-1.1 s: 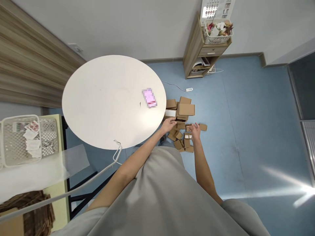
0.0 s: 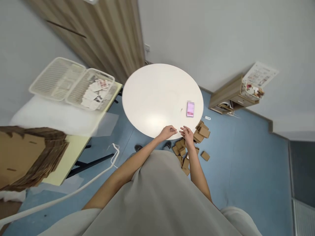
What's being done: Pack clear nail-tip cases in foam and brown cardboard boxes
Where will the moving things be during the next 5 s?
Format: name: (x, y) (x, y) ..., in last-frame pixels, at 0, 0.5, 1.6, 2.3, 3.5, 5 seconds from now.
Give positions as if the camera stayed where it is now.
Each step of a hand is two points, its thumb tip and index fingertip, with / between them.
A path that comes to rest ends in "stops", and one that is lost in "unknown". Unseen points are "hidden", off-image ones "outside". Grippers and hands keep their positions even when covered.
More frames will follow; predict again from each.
card of purple nail tips: hidden hidden hidden (91, 94) (121, 105) (164, 103)
left hand: (177, 133)/(175, 132) (119, 119)/(119, 119) (83, 102)/(83, 106) (81, 104)/(80, 106) (117, 106)/(120, 104) (159, 104)/(159, 105)
right hand: (183, 128)/(183, 127) (125, 117)/(127, 115) (94, 107)/(84, 104) (90, 96)/(90, 98) (117, 100)/(126, 100) (169, 99)/(169, 104)

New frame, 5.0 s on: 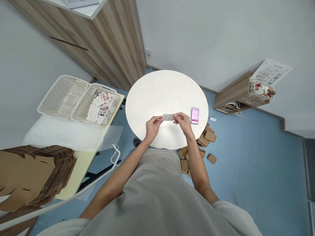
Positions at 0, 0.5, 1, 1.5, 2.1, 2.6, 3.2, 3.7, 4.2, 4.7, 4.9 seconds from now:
card of purple nail tips: (168, 117) (161, 117) (148, 122) (138, 121) hidden hidden hidden hidden hidden (141, 123) (141, 123)
clear plastic hinged case: hidden hidden hidden hidden hidden (78, 101) (78, 107) (132, 114) (156, 124) (162, 121) (158, 125)
left hand: (164, 119)/(163, 118) (157, 118)/(155, 114) (144, 122)/(144, 120) (116, 117)/(117, 113) (71, 115)/(70, 112) (58, 129)/(61, 128) (70, 113)/(78, 110) (129, 118)/(135, 109) (150, 124)/(158, 116) (157, 131)/(162, 117) (155, 132)/(160, 118)
right hand: (174, 114)/(174, 117) (164, 120)/(167, 120) (148, 124)/(152, 124) (138, 117)/(140, 114) (78, 101)/(82, 97) (64, 107)/(72, 102) (79, 113)/(87, 109) (128, 122)/(136, 121) (159, 128)/(162, 128) (167, 114)/(168, 118) (162, 115)/(163, 119)

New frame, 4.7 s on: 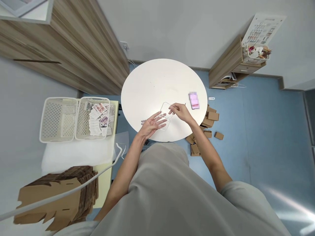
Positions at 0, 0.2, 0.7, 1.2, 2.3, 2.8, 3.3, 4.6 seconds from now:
card of purple nail tips: (144, 122) (144, 122) (144, 122) (144, 123) (146, 119) (158, 121) (157, 122) (153, 121)
clear plastic hinged case: (164, 115) (161, 120) (128, 127) (103, 142) (148, 115) (159, 116) (158, 117) (153, 121)
left hand: (163, 126)/(163, 111) (161, 127)/(161, 113) (132, 131)/(128, 124) (107, 142)/(103, 139) (144, 114)/(147, 110) (155, 116)/(158, 110) (153, 118)/(156, 113) (150, 122)/(150, 120)
right hand: (167, 106)/(169, 110) (162, 109)/(164, 113) (147, 116)/(147, 113) (147, 124)/(146, 119) (153, 114)/(149, 114) (162, 116)/(159, 116) (165, 102)/(166, 108) (155, 124)/(158, 128)

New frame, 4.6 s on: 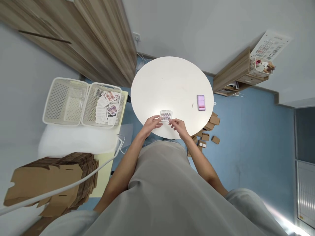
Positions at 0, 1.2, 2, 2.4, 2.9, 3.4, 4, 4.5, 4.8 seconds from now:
card of purple nail tips: (166, 116) (147, 118) stops
clear plastic hinged case: (166, 116) (147, 118) stops
white foam sheet: (78, 140) (78, 140) (73, 139) (73, 139) (72, 139) (68, 142) (114, 118) (164, 108) (170, 111)
left hand: (162, 117)/(161, 115) (143, 122)/(143, 119) (104, 142)/(101, 139) (103, 142)/(106, 140) (96, 140)/(93, 137) (83, 146)/(86, 141) (133, 132)/(128, 126) (160, 114)/(157, 114) (164, 113)/(161, 110)

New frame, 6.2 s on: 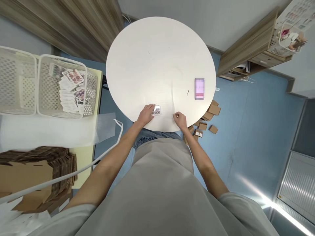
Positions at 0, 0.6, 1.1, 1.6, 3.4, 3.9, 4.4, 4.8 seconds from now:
white foam sheet: (160, 102) (156, 96) (153, 98) (151, 97) (151, 93) (152, 95) (152, 102) (153, 102)
left hand: (153, 116)/(156, 105) (153, 108)/(151, 107) (149, 109)/(150, 110) (149, 110)/(149, 110) (150, 99)/(146, 95) (153, 109)/(155, 101) (153, 109)/(152, 107) (152, 106)/(150, 106)
right hand: (174, 114)/(174, 116) (154, 115)/(152, 114) (158, 98)/(159, 97) (151, 100)/(153, 95) (157, 97)/(158, 94) (157, 108)/(155, 100) (159, 108)/(159, 106) (159, 100)/(159, 96)

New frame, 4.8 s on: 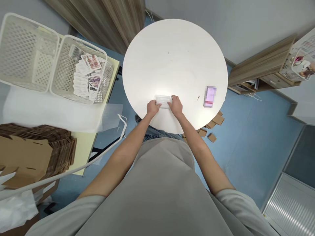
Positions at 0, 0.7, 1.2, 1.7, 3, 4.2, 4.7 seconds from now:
white foam sheet: (163, 102) (165, 107) (140, 92) (139, 92) (132, 98) stops
flat brown cardboard box blank: (23, 159) (23, 159) (23, 159) (23, 159) (38, 147) (41, 143) outside
left hand: (161, 105)/(159, 105) (161, 111)/(160, 108) (136, 96)/(136, 92) (131, 96)/(132, 91) (52, 151)/(45, 148) (4, 175)/(14, 164) outside
right hand: (168, 101)/(169, 97) (166, 113)/(169, 111) (141, 98)/(145, 98) (143, 99)/(146, 100) (83, 137)/(88, 135) (68, 159)/(65, 154) outside

